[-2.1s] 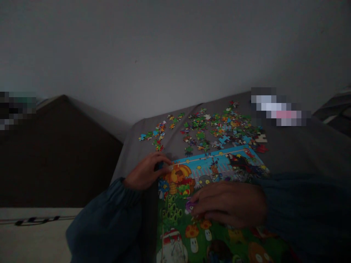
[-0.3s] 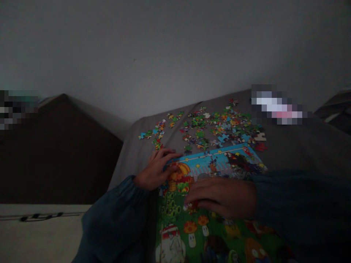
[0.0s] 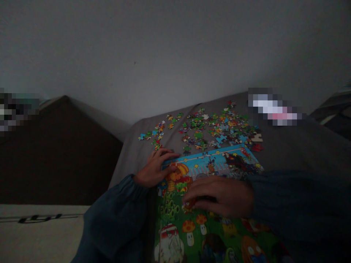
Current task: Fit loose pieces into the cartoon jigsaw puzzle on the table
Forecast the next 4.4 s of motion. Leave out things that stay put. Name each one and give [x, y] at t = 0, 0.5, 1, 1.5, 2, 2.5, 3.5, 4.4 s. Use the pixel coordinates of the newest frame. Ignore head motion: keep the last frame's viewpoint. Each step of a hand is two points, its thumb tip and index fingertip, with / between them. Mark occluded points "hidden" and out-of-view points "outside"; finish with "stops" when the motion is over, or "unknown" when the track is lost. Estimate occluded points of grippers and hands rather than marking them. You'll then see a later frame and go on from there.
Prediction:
red and green jigsaw piece: [190, 203] [190, 193] [190, 193] [190, 191] [191, 192] [190, 191] [189, 188] [190, 188]
blue and orange jigsaw piece: [155, 133] [155, 133] [155, 133] [155, 133] [155, 133] [155, 133] [148, 125] [154, 131]
left hand: [177, 167]/[180, 157] [175, 165]/[177, 158] [175, 175]/[177, 161] [152, 145]/[152, 139] [160, 151]/[161, 142] [160, 151]/[157, 143] [152, 129]/[148, 129] [156, 129]/[155, 127]
right hand: [195, 204]/[182, 200] [195, 199]/[183, 189] [195, 202]/[183, 191] [194, 201]/[184, 187] [194, 202]/[184, 188] [194, 202]/[183, 188] [193, 199]/[183, 185] [194, 198]/[183, 186]

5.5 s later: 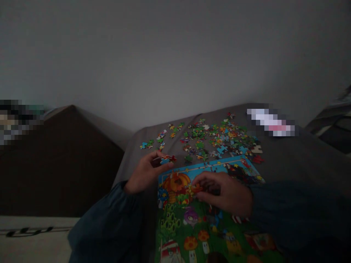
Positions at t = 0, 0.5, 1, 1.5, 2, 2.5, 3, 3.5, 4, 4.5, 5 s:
red and green jigsaw piece: [194, 189] [196, 179] [195, 178] [196, 178] [183, 197] [185, 197] [185, 196] [185, 197] stops
blue and orange jigsaw piece: [166, 160] [182, 169] [180, 170] [182, 176] [174, 172] [171, 174] [170, 173] [179, 181] [172, 176] stops
orange and yellow jigsaw piece: [172, 159] [186, 165] [188, 171] [189, 174] [179, 174] [175, 177] [174, 175] [192, 186] [193, 187] [191, 192] [191, 192]
left hand: [173, 165]/[166, 162] [192, 176]/[189, 169] [191, 174]/[193, 176] [193, 183]/[195, 176] [183, 177]/[186, 174] [181, 179]/[184, 177] [180, 177]/[182, 176] [190, 188]/[198, 175] [181, 179]/[189, 174] stops
right hand: [198, 198]/[193, 189] [202, 178]/[195, 179] [200, 175]/[203, 185] [200, 176]/[202, 184] [186, 196]/[194, 201] [184, 194]/[189, 194] [182, 198]/[192, 191] [195, 182]/[198, 187] [198, 183]/[202, 188] [195, 191]/[201, 192] [197, 189]/[202, 193]

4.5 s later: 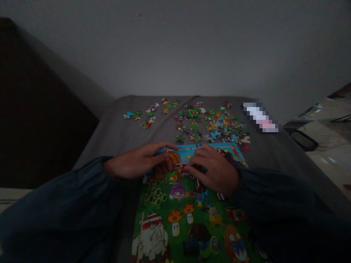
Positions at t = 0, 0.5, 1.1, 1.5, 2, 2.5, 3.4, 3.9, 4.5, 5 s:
blue and orange jigsaw piece: [163, 151] [163, 151] [162, 151] [162, 150] [163, 150] [156, 147] hidden hidden hidden hidden
orange and yellow jigsaw piece: [181, 169] [182, 169] [181, 169] [179, 168] [182, 168] [186, 157] [177, 152] [171, 157] stops
left hand: [174, 154]/[180, 152] [174, 154]/[180, 152] [174, 154]/[180, 152] [174, 154]/[180, 153] [174, 154]/[179, 153] [167, 139]/[170, 138] [166, 147]/[170, 148] stops
right hand: [186, 169]/[190, 171] [189, 167]/[192, 172] [190, 173]/[188, 173] [184, 173]/[177, 166] [187, 174]/[182, 170] [189, 163]/[190, 159] [179, 158]/[179, 157] [173, 163]/[171, 159] [175, 161]/[170, 163] [176, 163]/[173, 165]

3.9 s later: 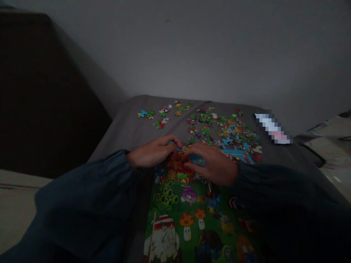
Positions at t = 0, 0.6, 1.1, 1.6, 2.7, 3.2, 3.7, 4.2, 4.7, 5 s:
orange and yellow jigsaw piece: [184, 159] [184, 159] [184, 159] [184, 158] [184, 157] [189, 144] [187, 149] [191, 156] [189, 162] [185, 172]
right hand: [186, 165]/[185, 160] [188, 163]/[182, 164] [189, 165]/[186, 167] [188, 160]/[185, 161] [191, 167]/[189, 167] [192, 158]/[186, 150] [187, 161]/[186, 155] [189, 165]/[192, 163] [189, 167]/[191, 162] [190, 182]/[184, 179]

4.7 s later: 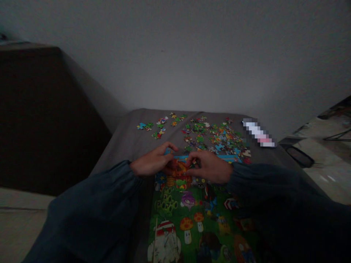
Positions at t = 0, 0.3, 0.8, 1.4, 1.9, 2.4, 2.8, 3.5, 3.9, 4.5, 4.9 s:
blue and orange jigsaw piece: hidden hidden [173, 159] [181, 154] [184, 164] [185, 157] [187, 161] [186, 163] [186, 163] [189, 163] [184, 163]
orange and yellow jigsaw piece: [186, 169] [184, 178] [198, 164] [204, 163] [203, 164] [207, 160] [208, 160] [209, 160] [207, 162] [207, 163] [206, 165]
left hand: [179, 157]/[179, 151] [179, 157]/[179, 152] [181, 157]/[184, 150] [185, 151]/[184, 154] [188, 159]/[186, 157] [189, 152]/[185, 153] [191, 154]/[188, 151] [183, 152]/[183, 143] [183, 165]/[184, 155] [186, 168]/[190, 162] [178, 169]/[181, 152]
right hand: [186, 173]/[188, 169] [189, 187]/[183, 185] [202, 169]/[193, 170] [207, 166]/[198, 159] [207, 167]/[197, 161] [210, 161]/[201, 155] [211, 161]/[202, 155] [212, 162]/[203, 156] [210, 163]/[202, 160] [210, 164]/[202, 161] [201, 173]/[192, 163]

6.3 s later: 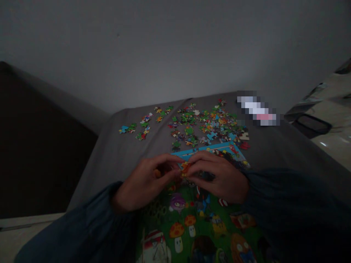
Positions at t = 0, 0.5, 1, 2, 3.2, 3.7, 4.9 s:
orange and yellow jigsaw piece: [184, 170] [169, 155] [140, 139] [143, 146] [145, 151] [143, 153] [144, 154]
left hand: [183, 172]/[187, 162] [165, 156]/[174, 148] [140, 138]/[142, 132] [145, 142]/[144, 131] [152, 144]/[153, 139] stops
right hand: [191, 178]/[186, 177] [212, 138]/[206, 131] [241, 114]/[235, 111] [218, 113]/[218, 113] [223, 120]/[219, 119] [220, 113]/[214, 112] [200, 127]/[199, 125]

